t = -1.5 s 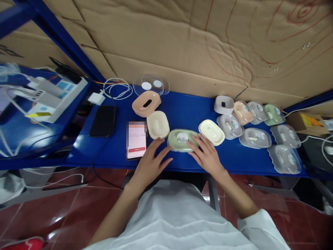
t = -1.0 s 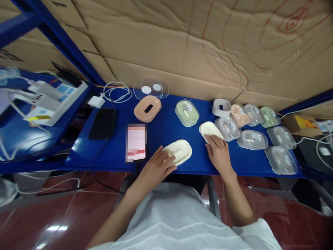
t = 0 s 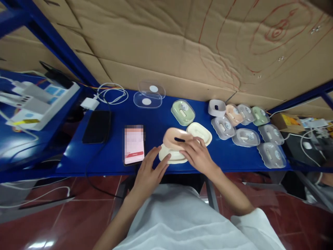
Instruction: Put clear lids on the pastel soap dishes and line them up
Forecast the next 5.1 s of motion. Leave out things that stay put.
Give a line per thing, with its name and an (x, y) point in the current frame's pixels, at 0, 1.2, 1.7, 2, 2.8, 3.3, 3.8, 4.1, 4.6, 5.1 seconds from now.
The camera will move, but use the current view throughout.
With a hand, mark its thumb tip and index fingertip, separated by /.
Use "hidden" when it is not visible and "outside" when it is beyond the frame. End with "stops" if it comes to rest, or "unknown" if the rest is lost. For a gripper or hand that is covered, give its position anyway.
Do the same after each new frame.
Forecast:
peach slotted soap tray: (177, 139) (178, 152) (178, 152) (178, 152) (177, 155) (177, 156) (181, 155) (183, 155) (213, 148) (248, 118)
clear oval lid: (152, 90) (152, 90) (152, 90) (154, 90) (183, 152) (179, 153) (184, 153) (185, 153) (217, 147) (250, 117)
lilac slotted soap tray: (217, 108) (214, 114) (210, 111) stops
left hand: (166, 163)/(170, 154) (169, 163)/(174, 157) (168, 165)/(174, 159) (167, 165)/(173, 160) (171, 165)/(170, 150) (171, 166)/(173, 149) (174, 166)/(182, 152) (175, 165)/(182, 153) (176, 168)/(180, 154) (174, 167)/(180, 158)
right hand: (180, 151)/(175, 144) (212, 125)/(211, 118) (183, 111)/(175, 105) (164, 94)/(163, 81) (186, 164)/(182, 158) (184, 171)/(175, 165) (184, 171)/(181, 161) (184, 171)/(182, 160) (216, 161)/(224, 152) (245, 123)/(256, 118)

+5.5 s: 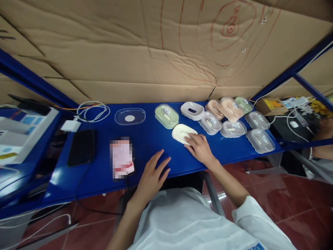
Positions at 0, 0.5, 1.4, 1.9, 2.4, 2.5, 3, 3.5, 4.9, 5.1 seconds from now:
cream soap dish base: (184, 134) (170, 157) hidden hidden hidden hidden hidden hidden (152, 128) (152, 128)
lilac slotted soap tray: (193, 110) (192, 114) (170, 147) (170, 145) (169, 147) (168, 148) (163, 144) (146, 123) (145, 115) (146, 118)
clear oval lid: (130, 116) (130, 116) (130, 116) (163, 163) (168, 145) (168, 146) (162, 143) (146, 122) (126, 110) (126, 110)
lilac soap dish: (210, 123) (210, 123) (210, 123) (210, 123) (210, 123) (210, 123) (210, 123) (192, 118) (192, 111) (192, 111)
left hand: (167, 169)/(171, 158) (164, 167)/(168, 158) (138, 133)/(142, 125) (160, 153)/(166, 149) (163, 159)/(162, 143) (162, 159)/(162, 145) (155, 155)/(155, 145) (145, 130)/(138, 124) (139, 122)/(141, 117) (144, 126)/(146, 122)
right hand: (188, 144)/(186, 138) (194, 124)/(191, 119) (180, 159)/(174, 152) (176, 171)/(166, 168) (175, 157)/(171, 143) (175, 160)/(170, 146) (190, 145)/(190, 131) (192, 123)/(194, 117) (168, 125)/(166, 120) (169, 126)/(167, 119)

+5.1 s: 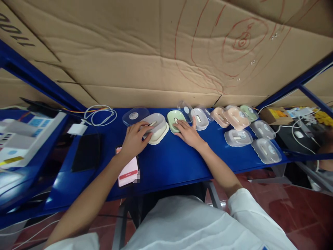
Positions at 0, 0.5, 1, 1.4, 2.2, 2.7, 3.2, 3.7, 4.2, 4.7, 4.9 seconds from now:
peach slotted soap tray: (237, 117) (237, 117) (237, 117) (237, 117) (207, 127) (207, 134) (205, 140) (195, 140) stops
clear oval lid: (238, 115) (238, 115) (238, 115) (238, 115) (203, 111) (202, 114) (201, 119) stops
left hand: (151, 132)/(153, 128) (153, 136)/(154, 127) (155, 139)/(157, 128) (156, 140)/(157, 129) (155, 140)/(157, 134) stops
right hand: (175, 132)/(173, 126) (178, 128)/(175, 121) (195, 126)/(194, 119) (210, 113)/(208, 107) (204, 114)/(207, 104) (212, 115)/(212, 106) (203, 150)/(202, 140) (212, 133)/(209, 124) (216, 120)/(219, 111) (222, 119)/(220, 116) (215, 125)/(217, 116)

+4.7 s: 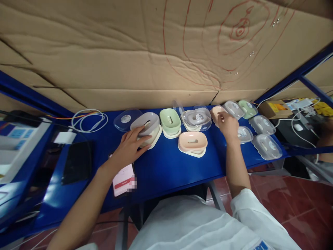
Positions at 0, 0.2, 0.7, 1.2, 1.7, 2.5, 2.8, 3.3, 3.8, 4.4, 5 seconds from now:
peach soap dish: (218, 115) (220, 113) (221, 108) (190, 108) stops
lilac soap dish: (245, 135) (245, 135) (245, 135) (237, 136) (232, 135) (224, 138) (219, 138) stops
lilac soap dish: (234, 110) (234, 110) (234, 110) (234, 110) (234, 110) (234, 110) (234, 110) (234, 110) (232, 111) (223, 121) (223, 121)
right hand: (220, 117)/(218, 113) (213, 123)/(215, 113) (222, 114)/(221, 108) (244, 139)/(238, 126) (232, 134)/(232, 127) (224, 137)/(222, 133) (245, 118)/(242, 109) (236, 114)/(240, 108) (228, 119)/(231, 113) (245, 107)/(240, 104) (248, 112)/(256, 103)

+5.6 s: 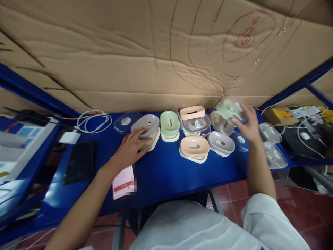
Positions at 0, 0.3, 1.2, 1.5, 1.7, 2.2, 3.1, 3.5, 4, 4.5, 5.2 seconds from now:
green soap dish: (228, 109) (215, 131) (217, 117) (187, 113) stops
lilac soap dish: (275, 156) (275, 156) (275, 156) (275, 156) (269, 153) (260, 158) (215, 112) (214, 111) (213, 111) (213, 110) (207, 112)
right hand: (233, 117)/(241, 104) (213, 113)/(219, 99) (218, 129)/(216, 120) (236, 126)/(237, 115) (259, 152)/(272, 143) (254, 163)/(267, 157) (222, 115)/(223, 109) (226, 108)/(227, 107) (220, 117)/(222, 111) (215, 122)/(217, 116) (214, 119)/(216, 117)

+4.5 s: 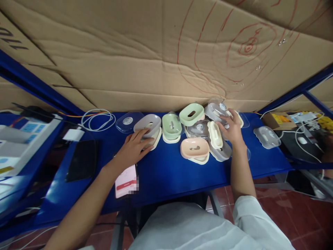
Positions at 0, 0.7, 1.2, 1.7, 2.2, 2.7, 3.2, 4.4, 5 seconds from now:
peach slotted soap tray: (195, 148) (195, 148) (195, 148) (195, 148) (195, 148) (198, 156) (191, 153) (178, 168) (178, 169)
cream soap dish base: (198, 160) (198, 160) (198, 160) (198, 160) (198, 160) (198, 160) (177, 178) hidden hidden
clear oval lid: (198, 128) (198, 128) (198, 128) (198, 128) (198, 128) (198, 128) (198, 128) (197, 133) (187, 165)
lilac soap dish: (216, 112) (210, 114) (214, 114) (209, 107) (197, 111) stops
left hand: (151, 145)/(154, 142) (152, 145)/(154, 142) (151, 145)/(154, 141) (151, 145)/(153, 140) (166, 185)/(171, 168) (186, 184)/(190, 172) (171, 188)/(178, 181) (174, 182)/(177, 173) (172, 181)/(169, 165)
right hand: (217, 124)/(219, 118) (216, 121)/(218, 120) (226, 116)/(225, 115) (213, 119)/(213, 114) (214, 161)/(211, 152) (206, 166)/(205, 162) (199, 167)/(194, 159) (200, 139)/(193, 131) (193, 178)/(191, 168)

